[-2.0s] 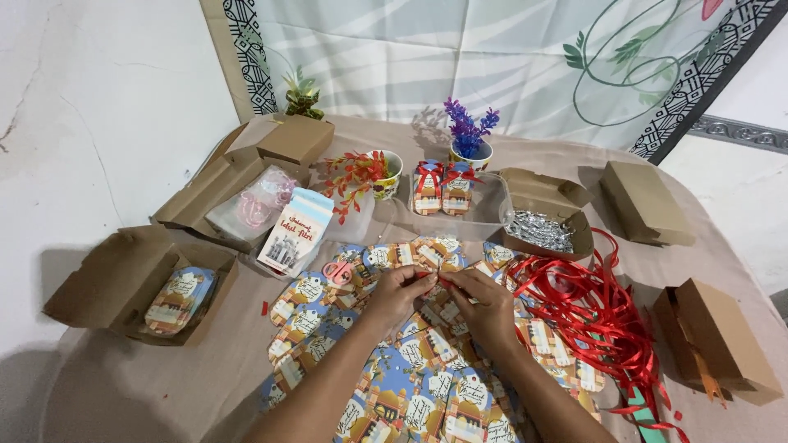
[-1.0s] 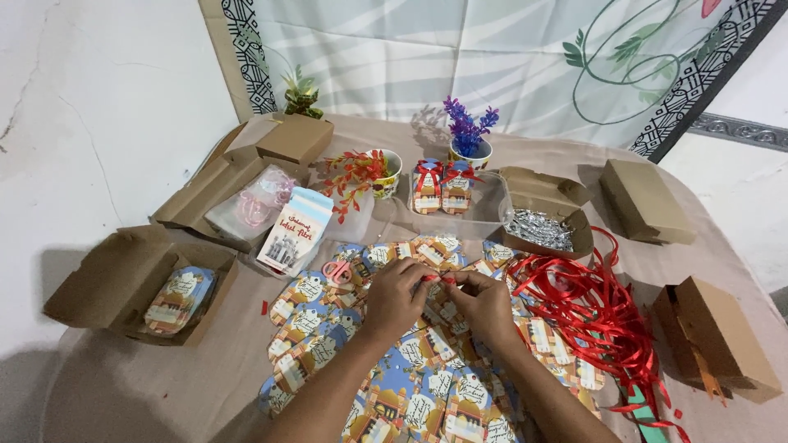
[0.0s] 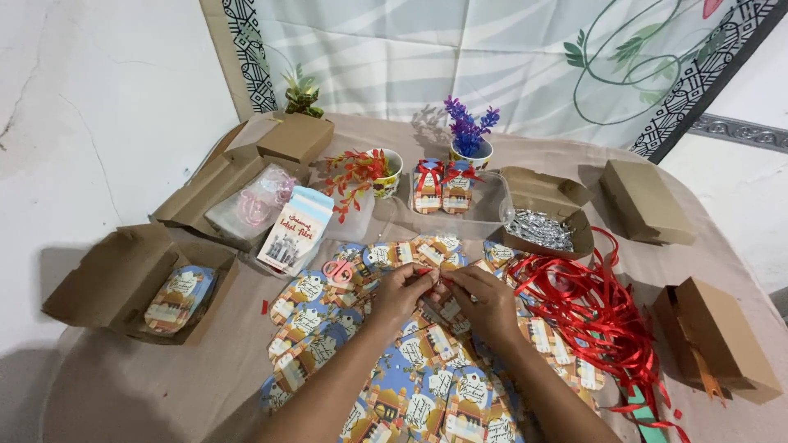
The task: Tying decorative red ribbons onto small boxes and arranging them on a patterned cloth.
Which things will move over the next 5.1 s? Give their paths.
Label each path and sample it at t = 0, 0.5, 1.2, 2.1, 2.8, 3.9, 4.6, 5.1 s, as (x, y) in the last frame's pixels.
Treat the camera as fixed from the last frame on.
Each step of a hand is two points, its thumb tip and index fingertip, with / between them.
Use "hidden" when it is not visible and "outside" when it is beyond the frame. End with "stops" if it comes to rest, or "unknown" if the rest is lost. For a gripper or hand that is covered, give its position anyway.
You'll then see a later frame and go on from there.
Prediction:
small red ribbon bow: (435, 274) (438, 274) (446, 293) (440, 293) (437, 292) (438, 277) (435, 273) (432, 268)
right hand: (446, 281)/(442, 271) (441, 274)/(438, 278) (453, 289)/(457, 300) (438, 291)/(437, 290) (439, 292)/(435, 295) (445, 276)/(443, 281) stops

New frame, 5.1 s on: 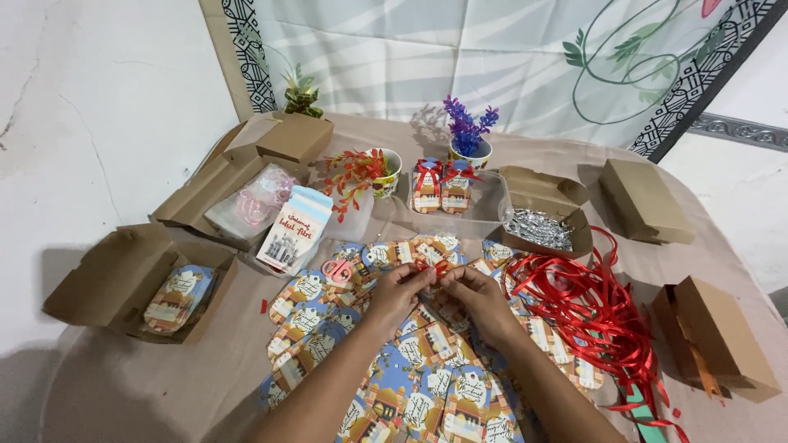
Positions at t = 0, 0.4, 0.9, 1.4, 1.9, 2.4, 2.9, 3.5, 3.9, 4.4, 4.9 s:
small red ribbon bow: (431, 267) (435, 269) (448, 289) (454, 294) (440, 274) (444, 271) (441, 268) (437, 268) (436, 267) (436, 267) (446, 266)
left hand: (434, 269)/(433, 277) (442, 270)/(438, 279) (450, 289)/(447, 285) (452, 285)/(452, 284) (444, 276)/(436, 280) (449, 280)/(442, 284) (442, 273)/(438, 282) (440, 272)/(440, 278) (441, 269)/(440, 280) (440, 270)/(440, 278) (443, 276)/(444, 279)
right hand: (444, 280)/(444, 283) (457, 263)/(448, 270) (452, 268)/(447, 277) (450, 273)/(453, 288) (460, 256)/(450, 274) (457, 266)/(457, 279) (447, 275)/(446, 281) (443, 275)/(442, 280) (444, 276)/(444, 279) (445, 276)/(446, 279) (456, 267)/(454, 272)

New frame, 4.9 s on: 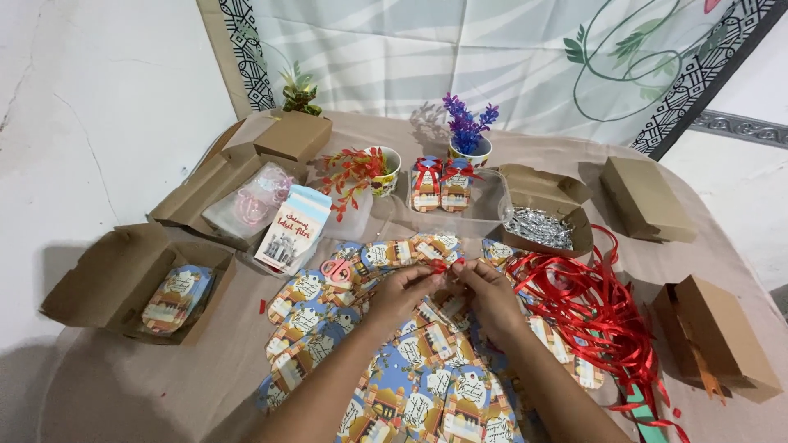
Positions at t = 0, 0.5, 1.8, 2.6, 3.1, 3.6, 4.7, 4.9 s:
small red ribbon bow: (446, 266) (449, 266) (440, 268) (437, 270) (425, 275) (426, 277) (420, 259) (421, 260)
small pink scissors: (336, 268) (336, 268) (336, 268) (336, 268) (330, 265) hidden (487, 302) (483, 297)
left hand: (443, 276)/(444, 279) (434, 274)/(437, 271) (440, 273)/(432, 269) (436, 271)/(430, 270) (414, 273)/(410, 276) (437, 280)/(433, 278) (420, 260)/(418, 260) (426, 262)/(416, 260)
right hand: (455, 267)/(453, 272) (463, 260)/(458, 270) (440, 275)/(437, 287) (445, 264)/(444, 254) (336, 287)/(336, 277) (332, 275)/(337, 266) (491, 305)/(495, 295) (480, 301)/(488, 292)

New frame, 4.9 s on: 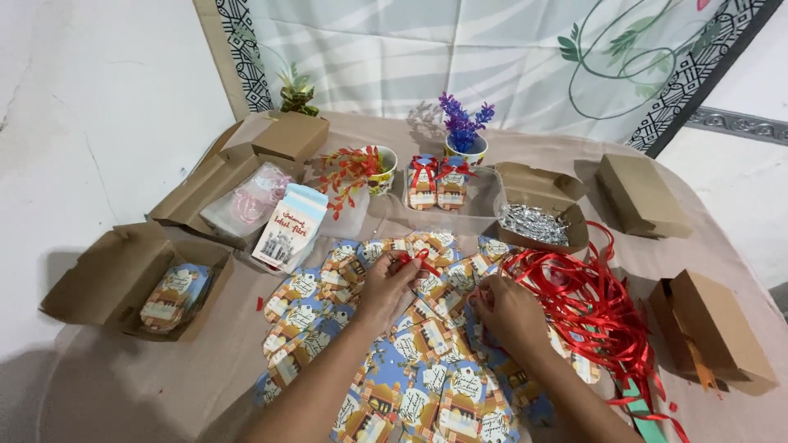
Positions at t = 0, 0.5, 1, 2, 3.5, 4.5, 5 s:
small pink scissors: (478, 295) (472, 288) (468, 283) (448, 301) stops
left hand: (420, 261)/(411, 259) (425, 269)/(414, 256) (425, 267)/(420, 264) (430, 274)/(423, 264) (435, 275)/(430, 270) stops
right hand: (475, 299)/(483, 291) (470, 304)/(476, 288) (469, 295)/(469, 276) (446, 307)/(446, 289) (439, 305)/(438, 294) (441, 304)/(439, 297) (441, 306)/(440, 300)

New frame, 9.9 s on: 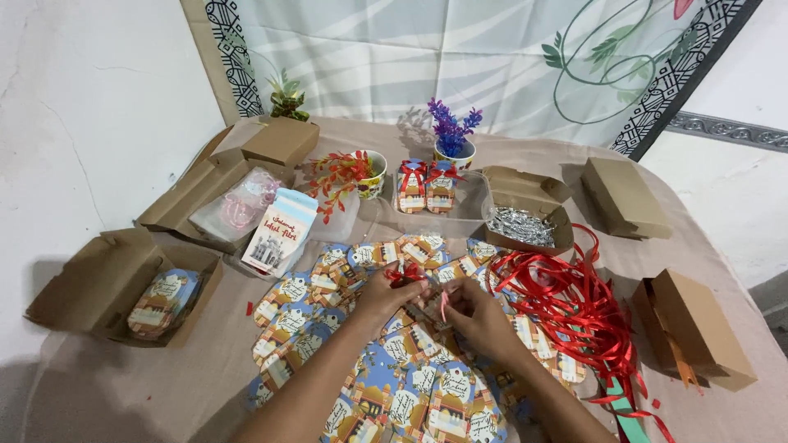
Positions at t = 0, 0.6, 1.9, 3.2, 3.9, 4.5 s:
right hand: (438, 312)/(440, 298) (454, 307)/(451, 288) (454, 305)/(460, 287) (445, 313)/(447, 291) stops

